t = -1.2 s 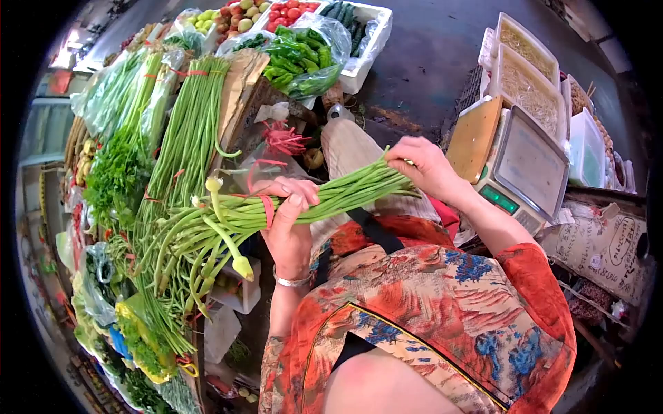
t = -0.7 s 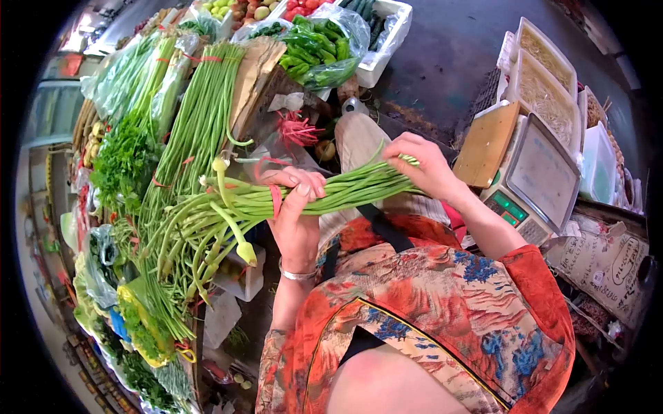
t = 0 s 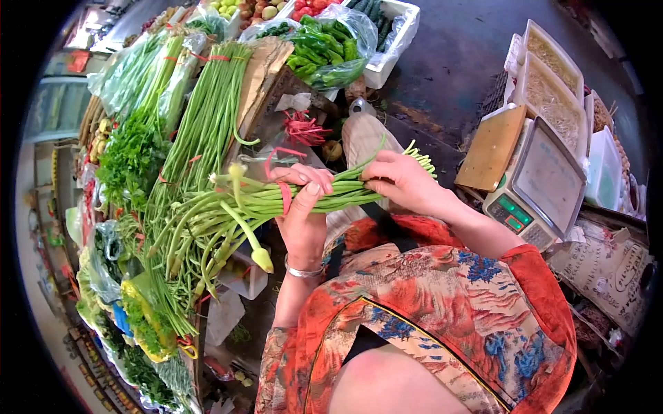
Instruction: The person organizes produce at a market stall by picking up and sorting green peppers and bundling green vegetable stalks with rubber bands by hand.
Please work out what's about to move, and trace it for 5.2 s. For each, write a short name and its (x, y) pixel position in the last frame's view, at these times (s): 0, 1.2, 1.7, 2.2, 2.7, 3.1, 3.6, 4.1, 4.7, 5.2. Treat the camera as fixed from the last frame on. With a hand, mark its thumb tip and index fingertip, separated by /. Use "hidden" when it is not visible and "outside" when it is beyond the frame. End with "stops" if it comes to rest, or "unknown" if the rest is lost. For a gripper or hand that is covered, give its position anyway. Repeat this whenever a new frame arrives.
bundle of green garlic scapes with red band: (296, 197) (307, 206) (269, 212) (229, 199) (224, 181) (215, 171) (199, 175) (197, 188) (202, 173) (193, 170)
left hand: (315, 184)/(301, 180) (332, 194)/(316, 191) (282, 202)/(268, 195) (312, 182)/(296, 177) (287, 181)/(276, 178) (281, 191)/(267, 167) (305, 189)/(298, 181) (309, 200)/(301, 191) (304, 190)/(297, 182) (293, 184)/(288, 181)
right hand: (372, 185)/(368, 176) (346, 214)/(326, 172) (377, 185)/(379, 167) (363, 193)/(355, 174) (343, 208)/(328, 188) (339, 219)/(328, 199) (331, 223)/(312, 192) (331, 246)/(288, 188) (326, 218)/(312, 189) (327, 224)/(317, 198)

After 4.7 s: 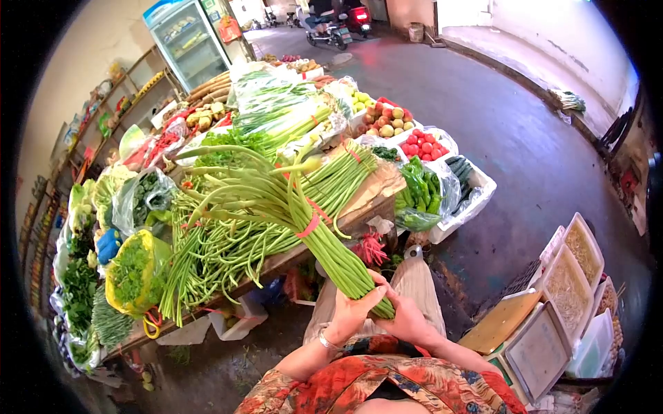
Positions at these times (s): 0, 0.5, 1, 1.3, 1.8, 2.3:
bundle of green garlic scapes with red band: (314, 232) (307, 224) (297, 224) (293, 223) (321, 261) (378, 282)
left hand: (385, 289)/(382, 282) (378, 282)/(375, 279) (377, 286)/(372, 279) (379, 287)/(373, 280) (349, 261)/(346, 244) (397, 275)/(389, 271)
right hand: (373, 317)/(375, 293) (368, 321)/(371, 301) (376, 333)/(370, 311) (377, 330)/(374, 314) (414, 326)/(409, 313) (400, 317)/(408, 269)

